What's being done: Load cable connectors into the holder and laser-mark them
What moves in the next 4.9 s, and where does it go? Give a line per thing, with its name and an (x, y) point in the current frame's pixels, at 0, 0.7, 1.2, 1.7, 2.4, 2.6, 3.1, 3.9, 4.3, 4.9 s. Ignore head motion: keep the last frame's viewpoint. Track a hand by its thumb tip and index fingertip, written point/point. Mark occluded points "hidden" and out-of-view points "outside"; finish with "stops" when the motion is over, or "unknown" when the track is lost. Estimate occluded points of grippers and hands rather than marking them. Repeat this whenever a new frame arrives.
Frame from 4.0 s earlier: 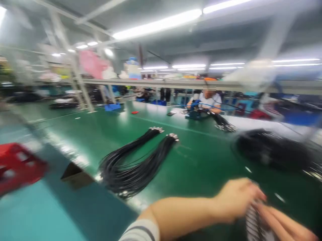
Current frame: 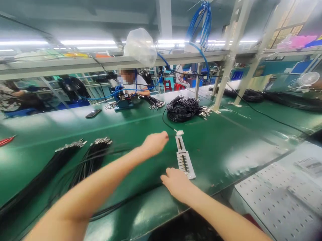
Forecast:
right hand: (165, 181)/(165, 182) (192, 156)/(186, 154) (191, 159)/(184, 156) (191, 158)/(184, 156) (197, 160)/(186, 156) (197, 161)/(186, 156) (195, 161)/(185, 159) (198, 160)/(188, 158) (196, 162)/(186, 160) (193, 162)/(186, 162)

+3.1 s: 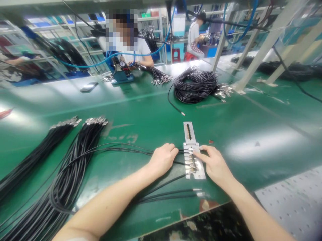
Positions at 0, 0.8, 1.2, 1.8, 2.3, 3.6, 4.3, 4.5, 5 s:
left hand: (175, 153)/(177, 153) (180, 163)/(178, 162) (177, 155)/(177, 157) (181, 160)/(187, 156) (181, 171)/(182, 166) (181, 164)/(188, 160) (185, 163)/(186, 162) (188, 168)/(187, 167) (192, 172)/(185, 171)
right hand: (207, 157)/(194, 153) (212, 158)/(198, 153) (209, 160)/(195, 155) (205, 158)/(195, 157) (212, 161)/(197, 154) (209, 164)/(197, 161) (213, 158)/(206, 155) (199, 162)/(193, 162) (197, 164)/(193, 166)

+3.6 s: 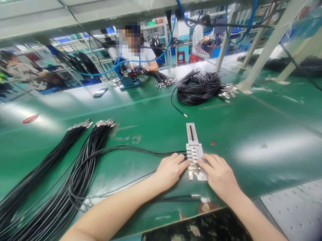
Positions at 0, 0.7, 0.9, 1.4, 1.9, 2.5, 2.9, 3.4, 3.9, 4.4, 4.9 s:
bunch of black cables with metal connectors: (181, 157) (182, 160) (181, 162) (180, 163) (182, 164) (182, 157) (182, 157) (182, 156) (180, 160) (182, 160) (183, 159)
left hand: (182, 165)/(189, 162) (184, 163)/(185, 163) (186, 169)/(186, 168) (190, 172)/(184, 171) (193, 175)/(184, 172) (182, 161)/(184, 164) (182, 161)/(183, 164) (182, 165)/(190, 162) (182, 194)/(179, 191) (180, 164)/(180, 166) (182, 165)/(184, 165)
right hand: (210, 166)/(198, 162) (213, 160)/(206, 157) (197, 162)/(191, 163) (195, 164)/(192, 166) (195, 164)/(195, 170) (236, 172)/(225, 164) (216, 171)/(199, 160) (214, 170)/(198, 162) (223, 170)/(209, 164) (220, 173)/(204, 162) (216, 173)/(201, 166)

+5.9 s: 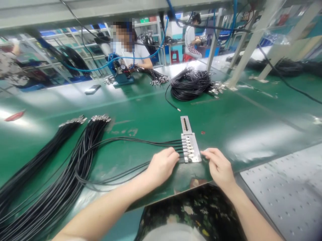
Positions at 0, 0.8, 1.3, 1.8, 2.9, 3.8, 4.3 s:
left hand: (179, 160)/(178, 163) (181, 158)/(186, 154) (187, 161)/(190, 154) (193, 164)/(194, 151) (182, 152)/(182, 156) (183, 151)/(184, 156) (194, 175)/(195, 153)
right hand: (212, 158)/(200, 153) (206, 158)/(194, 155) (209, 159)/(196, 152) (208, 159)/(196, 150) (202, 160)/(192, 150) (202, 160)/(194, 149) (204, 160)/(196, 152)

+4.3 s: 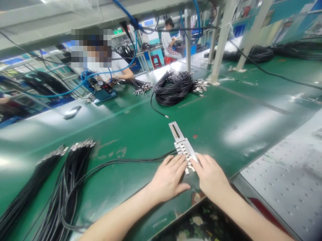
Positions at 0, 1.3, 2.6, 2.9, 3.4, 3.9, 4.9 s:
bunch of black cables with metal connectors: (171, 159) (169, 162) (281, 198) (309, 210) outside (321, 220) (321, 220)
grooved metal connector holder: (187, 155) (189, 157) (312, 192) outside outside outside outside
slotted metal holder cover: (176, 131) (183, 145) (312, 187) outside outside outside outside
left hand: (193, 189)/(189, 162) (198, 179)/(191, 158) (287, 173)/(285, 170) (291, 177)/(292, 180) (305, 189)/(298, 189) (304, 188)/(300, 189) (308, 189)/(299, 189)
right hand: (201, 168)/(191, 160) (180, 138)/(182, 139) outside outside outside outside outside

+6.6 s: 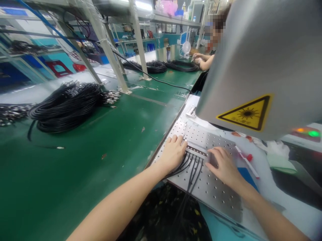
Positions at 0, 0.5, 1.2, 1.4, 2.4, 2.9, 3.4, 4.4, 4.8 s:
bunch of black cables with metal connectors: (192, 165) (192, 165) (192, 165) (192, 165) (192, 165) (192, 165) (192, 165) (182, 162) (180, 161)
grooved metal connector holder: (197, 151) (197, 152) (196, 152) (196, 152) (196, 152) (196, 152) (196, 152) (207, 147) (189, 146)
slotted metal holder cover: (197, 149) (197, 150) (196, 150) (196, 150) (196, 150) (196, 150) (196, 150) (210, 145) (190, 143)
left hand: (182, 149)/(183, 147) (183, 149)/(184, 148) (135, 153)/(135, 147) (135, 156)/(135, 149) (134, 154)/(136, 149) (134, 154)/(135, 148) (133, 152)/(134, 148) (208, 157)/(218, 142) (179, 138)/(178, 131)
right hand: (208, 161)/(207, 153) (208, 162)/(210, 159) (244, 176)/(246, 173) (245, 176)/(245, 173) (248, 180)/(245, 175) (249, 180)/(245, 176) (242, 176)/(240, 171) (209, 152)/(210, 144) (200, 157)/(197, 148)

